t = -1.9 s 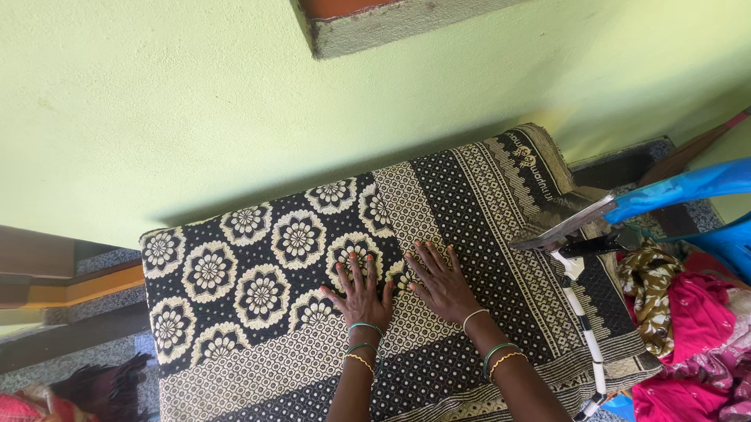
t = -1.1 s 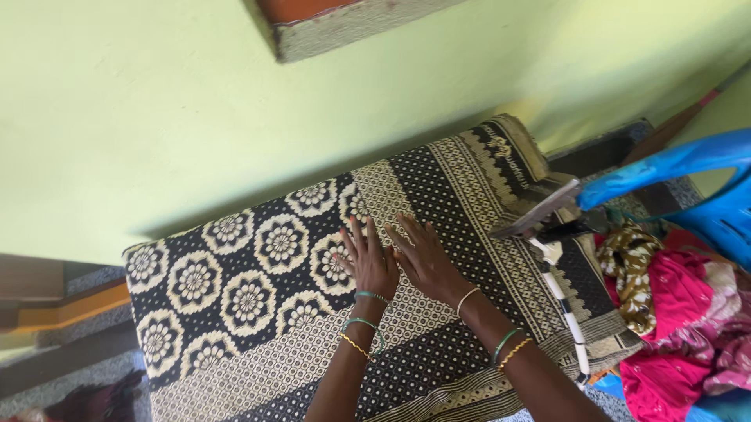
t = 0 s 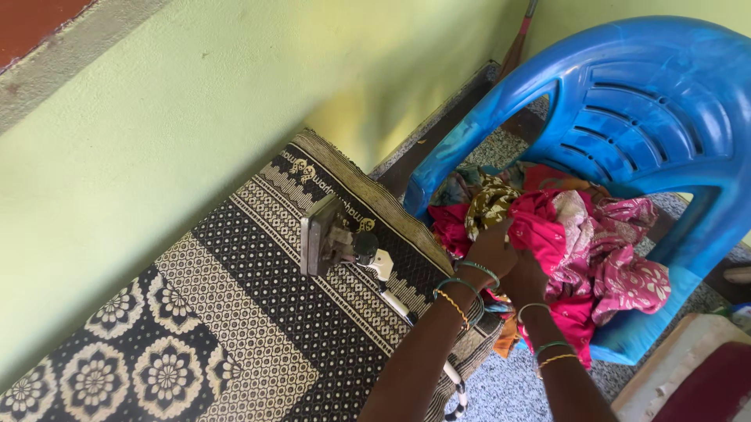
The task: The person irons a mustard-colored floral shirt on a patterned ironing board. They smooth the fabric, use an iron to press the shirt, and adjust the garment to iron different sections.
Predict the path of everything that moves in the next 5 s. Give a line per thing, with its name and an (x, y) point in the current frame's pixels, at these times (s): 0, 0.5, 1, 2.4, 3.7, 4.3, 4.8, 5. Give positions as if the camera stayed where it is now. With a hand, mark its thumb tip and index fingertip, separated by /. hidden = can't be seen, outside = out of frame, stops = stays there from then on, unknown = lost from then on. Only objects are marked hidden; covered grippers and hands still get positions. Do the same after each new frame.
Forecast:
mustard floral shirt: (490, 206) (611, 181) (561, 158) (188, 394) outside (37, 372) (10, 312) (160, 339)
left hand: (511, 245)/(510, 217) (532, 227)/(532, 193) (606, 244)/(531, 110) outside outside outside outside outside

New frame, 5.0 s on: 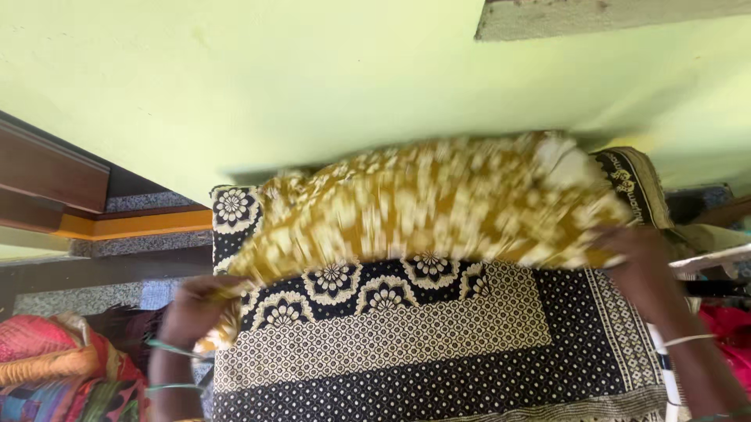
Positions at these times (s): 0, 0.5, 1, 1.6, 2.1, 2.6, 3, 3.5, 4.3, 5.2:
mustard floral shirt: (428, 205) (424, 231) (426, 239) (424, 251) (430, 258) (429, 257) (431, 254) (419, 246) (436, 239) (433, 241)
clothes iron: (713, 270) (713, 270) (713, 270) (713, 270) (719, 282) (704, 272) (687, 303) (630, 303) (635, 251) (626, 297)
left hand: (231, 290)/(244, 277) (266, 336)/(287, 327) (349, 332)/(340, 306) (355, 348)/(368, 342) (529, 352)/(524, 337) (573, 388)/(593, 375) (494, 308)/(506, 304) (581, 219)/(579, 210) (518, 242)/(516, 225) (587, 222)/(592, 208)
right hand: (618, 260)/(593, 245) (583, 293)/(571, 292) (555, 317)/(526, 295) (569, 350)/(544, 329) (679, 307)/(689, 307) (666, 279)/(670, 277) (627, 306)/(629, 306) (567, 304)/(568, 289) (580, 246)/(576, 236) (563, 299)/(573, 295)

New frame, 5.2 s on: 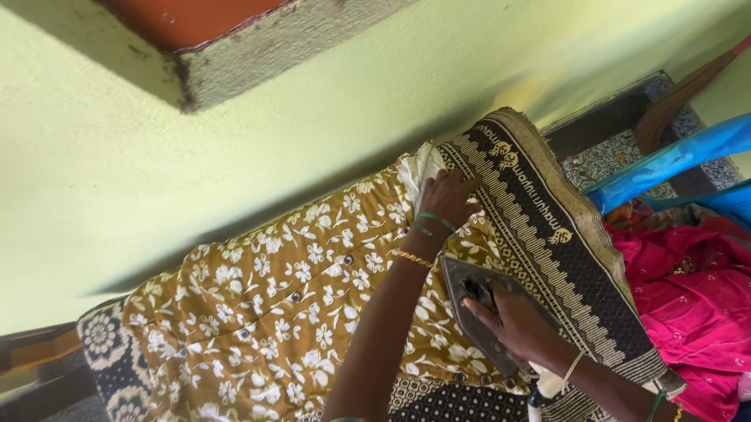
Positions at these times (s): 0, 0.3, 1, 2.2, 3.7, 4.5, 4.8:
clothes iron: (487, 311) (479, 290) (473, 310) (462, 317) (421, 322) (384, 317) (394, 333)
left hand: (474, 207)/(475, 189) (472, 181)/(475, 177) (409, 352)/(365, 316) (401, 399)/(407, 388) (380, 371)/(313, 323) (343, 407)/(270, 343) (324, 416)/(255, 347)
right hand: (471, 303)/(491, 286) (466, 278)/(477, 264) (451, 290)/(452, 264) (455, 355)/(467, 330) (392, 327)/(412, 299) (357, 337)/(379, 317) (388, 379)/(409, 352)

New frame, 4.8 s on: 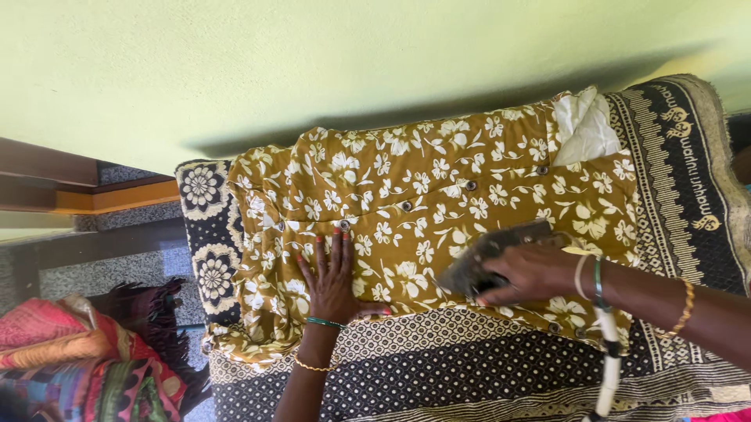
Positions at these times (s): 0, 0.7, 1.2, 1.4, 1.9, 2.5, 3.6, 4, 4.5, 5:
clothes iron: (495, 263) (472, 256) (450, 239) (439, 231) (427, 252) (434, 254) (374, 284) (352, 286) (341, 289) (319, 288)
left hand: (393, 319)/(343, 235) (373, 322)/(324, 234) (370, 318)/(312, 236) (371, 317)/(312, 236) (343, 316)/(281, 249) (251, 295)/(254, 298) (236, 305)/(227, 310) (237, 302)/(225, 305) (243, 285)/(240, 280) (232, 288)/(218, 282)
right hand: (482, 300)/(494, 287) (457, 284)/(471, 271) (420, 239)/(437, 231) (408, 236)/(435, 234) (399, 272)/(423, 264) (407, 274)/(422, 260) (358, 329)/(384, 303) (330, 329)/(357, 300) (312, 329)/(347, 303) (289, 325)/(329, 304)

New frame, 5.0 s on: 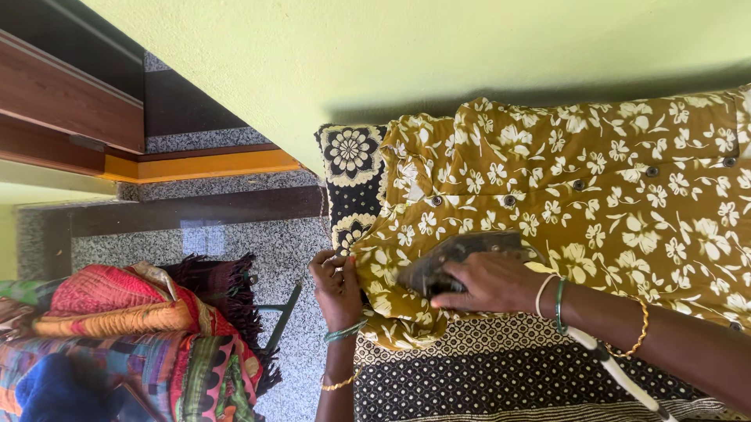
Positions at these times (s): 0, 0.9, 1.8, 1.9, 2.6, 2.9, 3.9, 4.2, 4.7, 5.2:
clothes iron: (460, 267) (420, 258) (461, 251) (475, 259) (521, 258) (516, 251) (561, 255) (603, 266) (618, 255) (648, 232)
left hand: (348, 260)/(333, 253) (334, 270)/(336, 271) (389, 250)/(377, 220) (402, 254)/(381, 219) (414, 270)/(394, 227) (454, 257)/(436, 219) (501, 270)/(481, 227) (507, 271)/(486, 227) (559, 249)/(544, 205) (572, 254)/(559, 210)
right hand: (439, 303)/(459, 285) (393, 285)/(422, 267) (432, 253)/(449, 242) (446, 254)/(457, 244) (507, 244)/(517, 242) (493, 239)/(511, 244) (550, 231)/(554, 227) (599, 245)/(600, 243) (620, 233)/(615, 226) (653, 209)/(652, 224)

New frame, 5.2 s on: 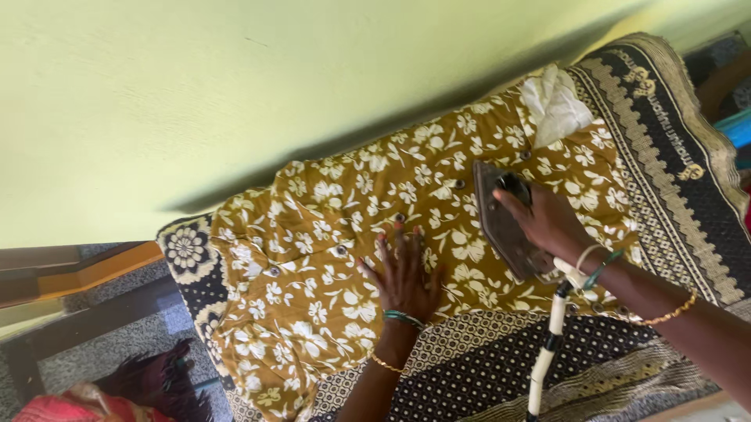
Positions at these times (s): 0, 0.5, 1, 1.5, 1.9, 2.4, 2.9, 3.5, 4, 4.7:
clothes iron: (510, 218) (546, 254) (571, 223) (598, 219) (595, 176) (619, 212) (620, 192) (682, 209) (698, 152) (705, 209)
left hand: (444, 266)/(416, 229) (485, 272)/(458, 226) (499, 280)/(471, 225) (563, 252)/(535, 197) (563, 248)/(539, 193) (571, 239)/(549, 187) (570, 220)/(556, 177) (564, 221)/(549, 177) stops
right hand: (500, 198)/(518, 206) (532, 234)/(541, 221) (564, 202)/(572, 190) (593, 196)/(608, 217) (590, 146)/(603, 169) (615, 185)/(628, 204) (618, 166)/(626, 180) (692, 185)/(689, 189) outside/(729, 172) outside/(733, 234)

